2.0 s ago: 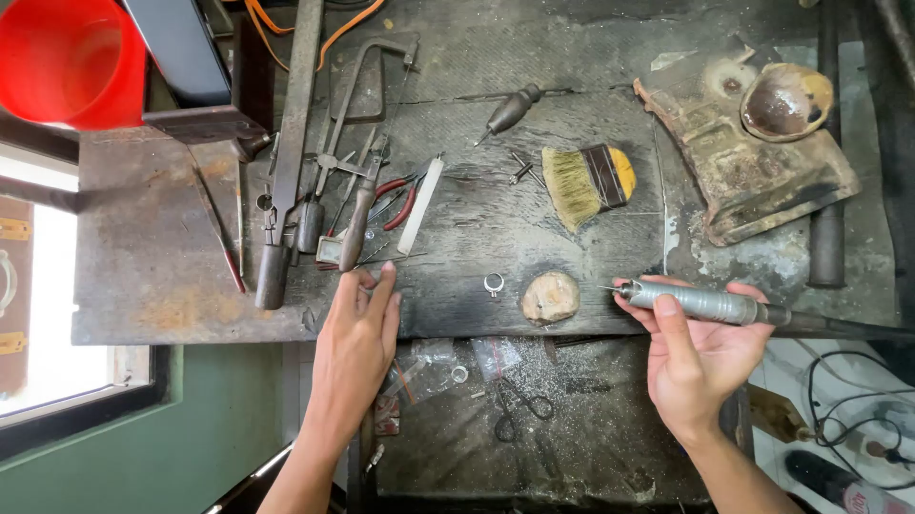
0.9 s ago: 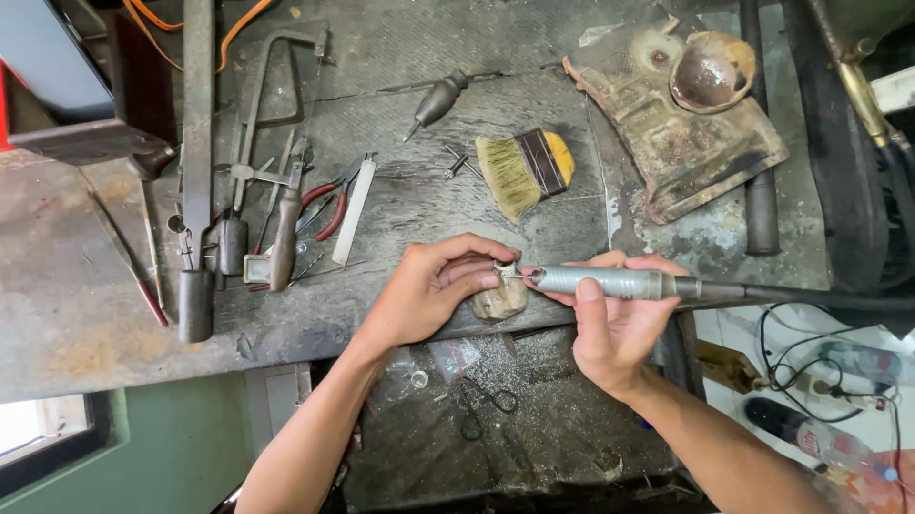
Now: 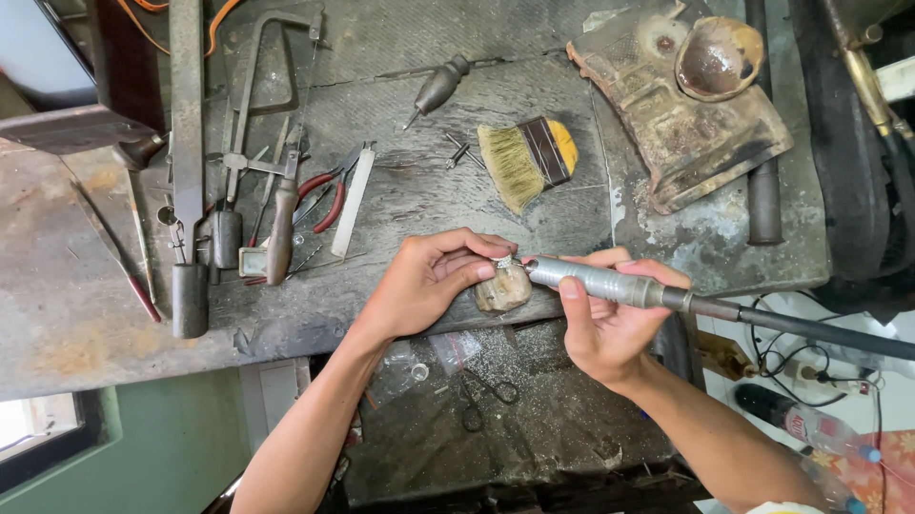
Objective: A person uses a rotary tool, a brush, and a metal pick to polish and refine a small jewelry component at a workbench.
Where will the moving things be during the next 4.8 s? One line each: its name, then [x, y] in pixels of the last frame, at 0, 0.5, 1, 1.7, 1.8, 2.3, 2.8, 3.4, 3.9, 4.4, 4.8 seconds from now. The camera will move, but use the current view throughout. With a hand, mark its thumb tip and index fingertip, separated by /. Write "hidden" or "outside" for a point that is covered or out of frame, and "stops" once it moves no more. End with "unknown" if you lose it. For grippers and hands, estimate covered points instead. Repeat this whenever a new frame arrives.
silver ring: [503, 263] [503, 263] [504, 263] [503, 264] [502, 264] [505, 265] [501, 261] [487, 242] [500, 258] [505, 264] [507, 266]
left hand: [494, 271]/[502, 256] [495, 270]/[505, 258] [495, 271]/[500, 262] [494, 272]/[497, 264] [495, 271]/[499, 264] [495, 269]/[503, 260] [492, 269]/[508, 243] [474, 234]/[490, 224] [499, 277]/[505, 242] [498, 274]/[503, 262] [500, 277]/[502, 265]
right hand: [562, 283]/[623, 271] [557, 278]/[607, 258] [541, 283]/[556, 265] [540, 279]/[549, 258] [540, 280]/[549, 260] [548, 282]/[556, 261] [560, 286]/[572, 268] [557, 278]/[566, 254] [562, 275]/[572, 255] [563, 284]/[579, 268] [551, 288]/[568, 269]

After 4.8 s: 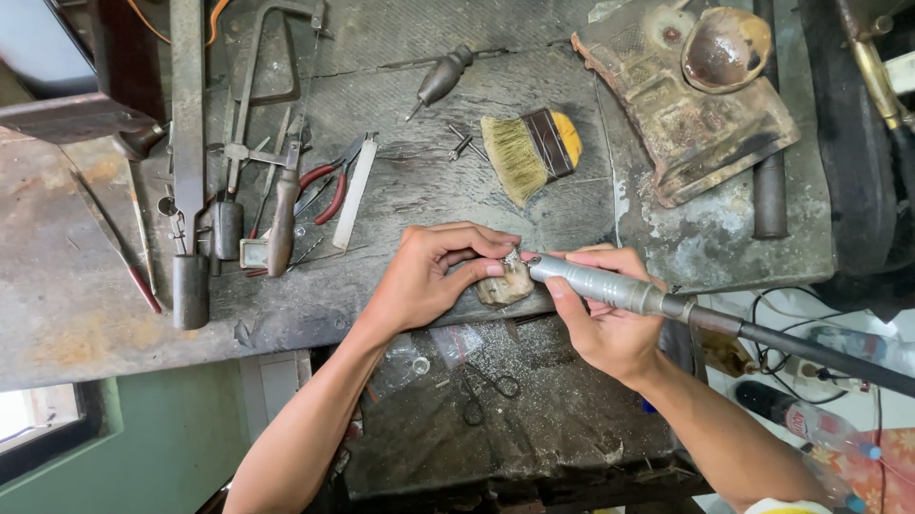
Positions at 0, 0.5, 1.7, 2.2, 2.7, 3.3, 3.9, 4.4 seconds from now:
silver rotary tool handpiece: [606, 287] [602, 287] [601, 288] [600, 291] [632, 292] [628, 249] [623, 216] [606, 230]
right hand: [556, 280]/[574, 260] [546, 280]/[563, 259] [540, 280]/[559, 260] [536, 279]/[555, 264] [575, 274]/[594, 259] [601, 243]/[620, 227] [645, 164]/[613, 201] [606, 182]/[590, 218]

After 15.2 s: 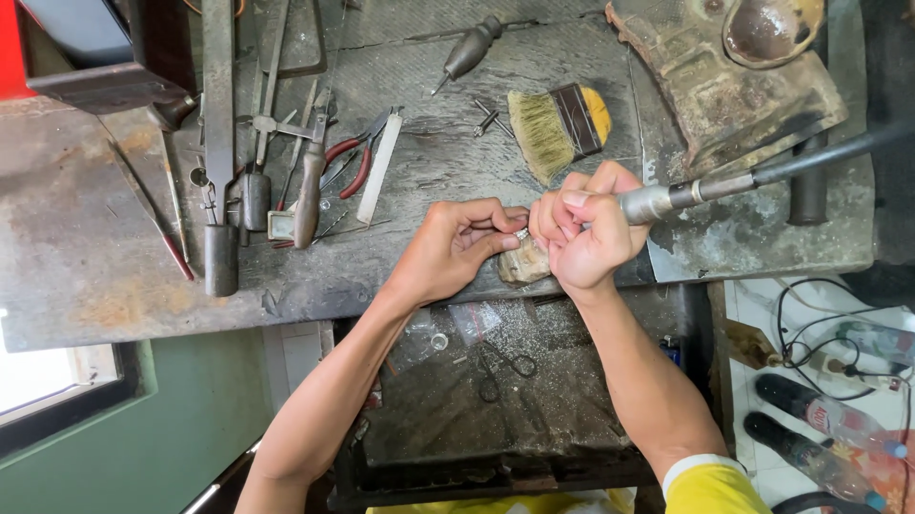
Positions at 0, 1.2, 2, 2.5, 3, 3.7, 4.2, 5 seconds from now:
silver rotary tool handpiece: [619, 210] [626, 209] [634, 212] [626, 208] [636, 214] [629, 213] [629, 212] [637, 217]
left hand: [519, 242]/[514, 238] [522, 242]/[519, 234] [518, 237]/[524, 219] [521, 239]/[517, 237] [523, 236]/[525, 227] [526, 238]/[523, 234] [525, 241]/[520, 236] [523, 241]/[528, 227]
right hand: [571, 196]/[589, 220] [575, 195]/[590, 219] [591, 194]/[606, 221] [573, 194]/[590, 219] [595, 197]/[605, 223] [578, 199]/[596, 223] [579, 198]/[596, 223] [595, 201]/[607, 226]

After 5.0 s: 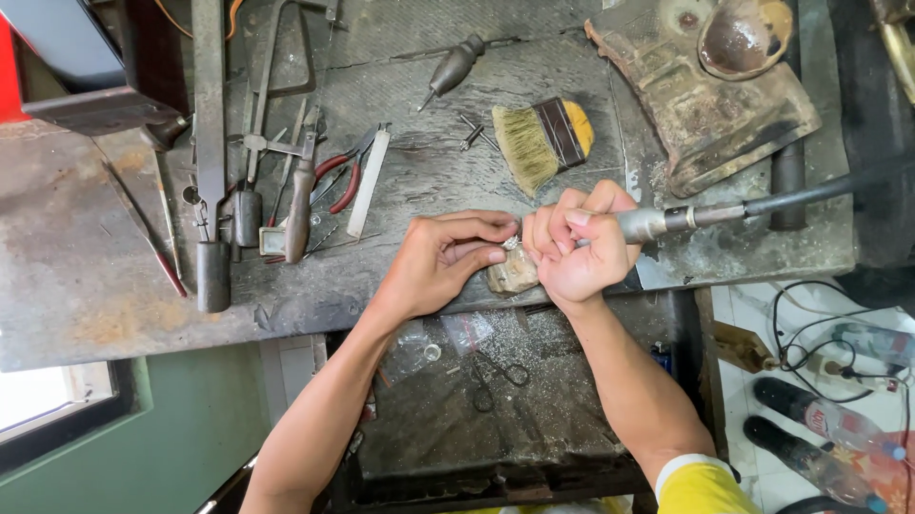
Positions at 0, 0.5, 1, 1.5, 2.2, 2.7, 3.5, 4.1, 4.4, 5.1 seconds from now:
silver ring: [510, 243] [510, 241] [509, 243] [513, 241] [511, 244] [512, 240] [498, 245] [486, 245] [475, 281] [473, 336]
silver rotary tool handpiece: [615, 228] [611, 229] [608, 227] [613, 227] [608, 231] [614, 231] [749, 85] [716, 92] stops
yellow-handled brush: [542, 140] [542, 140] [542, 140] [542, 140] [542, 140] [542, 140] [542, 140] [542, 140] [538, 143] [553, 335]
left hand: [506, 253]/[510, 239] [508, 253]/[508, 237] [509, 253]/[510, 241] [509, 251]/[511, 235] [512, 252]/[509, 239] [510, 253]/[507, 235] [496, 257]/[499, 215] [485, 263]/[479, 207] [471, 304]/[475, 255] [482, 355]/[461, 313]
right hand: [574, 213]/[586, 237] [568, 215]/[580, 239] [558, 217]/[577, 238] [567, 216]/[584, 237] [562, 218]/[581, 240] [572, 220]/[587, 240] [790, 70]/[744, 62] [557, 161]/[594, 99] [519, 174]/[549, 103] [561, 348]/[585, 328]

